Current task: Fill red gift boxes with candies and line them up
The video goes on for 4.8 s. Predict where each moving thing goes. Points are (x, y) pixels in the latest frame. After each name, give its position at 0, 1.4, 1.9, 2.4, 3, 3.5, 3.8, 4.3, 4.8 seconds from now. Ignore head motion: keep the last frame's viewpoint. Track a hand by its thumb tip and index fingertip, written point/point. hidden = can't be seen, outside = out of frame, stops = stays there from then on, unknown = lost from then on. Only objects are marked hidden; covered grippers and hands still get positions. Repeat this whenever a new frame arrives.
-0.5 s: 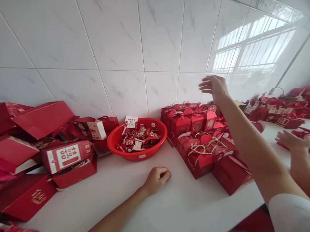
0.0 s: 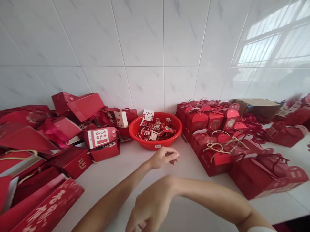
small red gift box with cord handles: (101, 137) hidden (147, 136) (163, 146) (162, 151) (163, 165) (162, 170) (162, 172) (163, 173)
right hand: outside (123, 226)/(123, 222) (162, 135)/(166, 142) (175, 135)/(181, 133) (175, 136)/(174, 139) (178, 149)/(172, 151) (178, 154)/(175, 156) (177, 153)/(173, 155) (166, 132)/(168, 134)

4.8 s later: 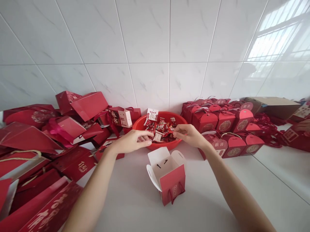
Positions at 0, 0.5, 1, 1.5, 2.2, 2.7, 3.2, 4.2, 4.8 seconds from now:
handful of wrapped candies: hidden hidden hidden hidden hidden (177, 124) (176, 124) (173, 123) (168, 122)
left hand: (153, 142)/(156, 137) (161, 143)/(161, 134) (154, 144)/(163, 137) (155, 143)/(163, 138) (155, 122)/(155, 115) (158, 126)/(162, 120) unknown
right hand: (172, 134)/(174, 136) (166, 129)/(168, 130) (166, 127)/(168, 129) (167, 128)/(168, 130) (168, 126)/(169, 127) (175, 121)/(176, 120) (175, 121)/(176, 120) (171, 124)/(172, 123) (167, 124)/(169, 124)

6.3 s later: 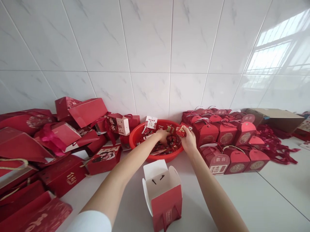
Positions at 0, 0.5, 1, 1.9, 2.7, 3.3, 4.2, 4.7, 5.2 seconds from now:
left hand: (166, 147)/(173, 138) (173, 152)/(178, 140) (170, 148)/(175, 142) (166, 132)/(163, 131) (162, 140)/(166, 131) (164, 142)/(163, 129) (167, 142)/(169, 136) (165, 131)/(164, 127) (164, 137)/(163, 135)
right hand: (182, 124)/(184, 125) (181, 125)/(182, 126) (180, 125)/(181, 126) (175, 127)/(177, 128) (174, 128)/(175, 128) (173, 129)/(174, 129) (175, 127)/(175, 127) (175, 128)/(175, 129) (177, 126)/(177, 126)

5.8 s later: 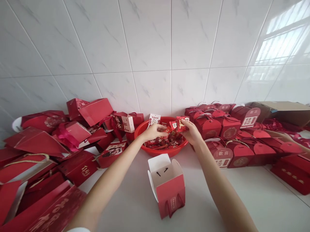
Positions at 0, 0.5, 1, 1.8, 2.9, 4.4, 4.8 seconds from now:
small red gift box with cord handles: (168, 186) (170, 189) (167, 174) (164, 175) (161, 181) (160, 183) (163, 183)
handful of wrapped candies: (178, 125) (170, 152) (166, 150) (158, 178) hidden hidden hidden
left hand: (170, 135)/(169, 133) (155, 172)/(154, 174) (153, 165)/(158, 161) (147, 166)/(155, 162) (158, 183)/(159, 172) (165, 181)/(155, 171) (162, 178)/(158, 170)
right hand: (180, 119)/(179, 119) (166, 150)/(168, 151) (156, 161)/(168, 154) (166, 160)/(161, 159) (166, 169)/(160, 163) (178, 188)/(175, 184) (176, 171)/(170, 168)

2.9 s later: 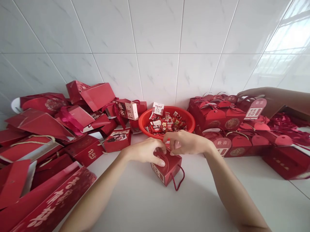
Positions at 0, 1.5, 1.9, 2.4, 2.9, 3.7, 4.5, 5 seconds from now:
small red gift box with cord handles: (166, 166) (164, 167) (168, 167) (171, 158) (174, 154) (177, 155) (182, 155) (250, 158)
left hand: (165, 166)/(165, 157) (171, 165)/(160, 156) (168, 162)/(164, 155) (164, 144)/(170, 132) (165, 136)/(169, 125) (176, 152)/(174, 139) (179, 152)/(178, 126) (173, 139)/(175, 130)
right hand: (172, 154)/(167, 149) (185, 171)/(180, 168) (183, 156)/(176, 153) (182, 145)/(172, 139) (175, 141)/(168, 128) (172, 138)/(170, 130) (190, 122)/(192, 119) (256, 128)/(263, 126)

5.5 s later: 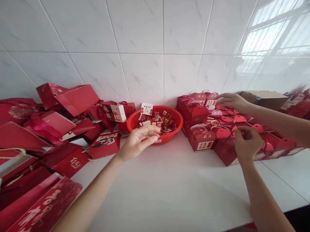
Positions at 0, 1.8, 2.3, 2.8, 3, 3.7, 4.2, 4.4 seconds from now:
red floral gift bag with calligraphy: (46, 205) (46, 205) outside (125, 172) (146, 168) (170, 163) (161, 159) (158, 163)
left hand: (160, 137)/(161, 133) (93, 145)/(78, 145) (73, 201)/(68, 189) (126, 152)/(114, 147) (151, 149)/(140, 152) (185, 150)/(178, 165) (164, 141)/(166, 142) (158, 152)/(167, 147)
right hand: (236, 129)/(238, 128) (194, 159)/(191, 160) (190, 163)/(189, 165) (186, 162)/(185, 165) (180, 167)/(178, 163) (177, 164)/(179, 158) (183, 147)/(184, 157) (179, 147)/(180, 156)

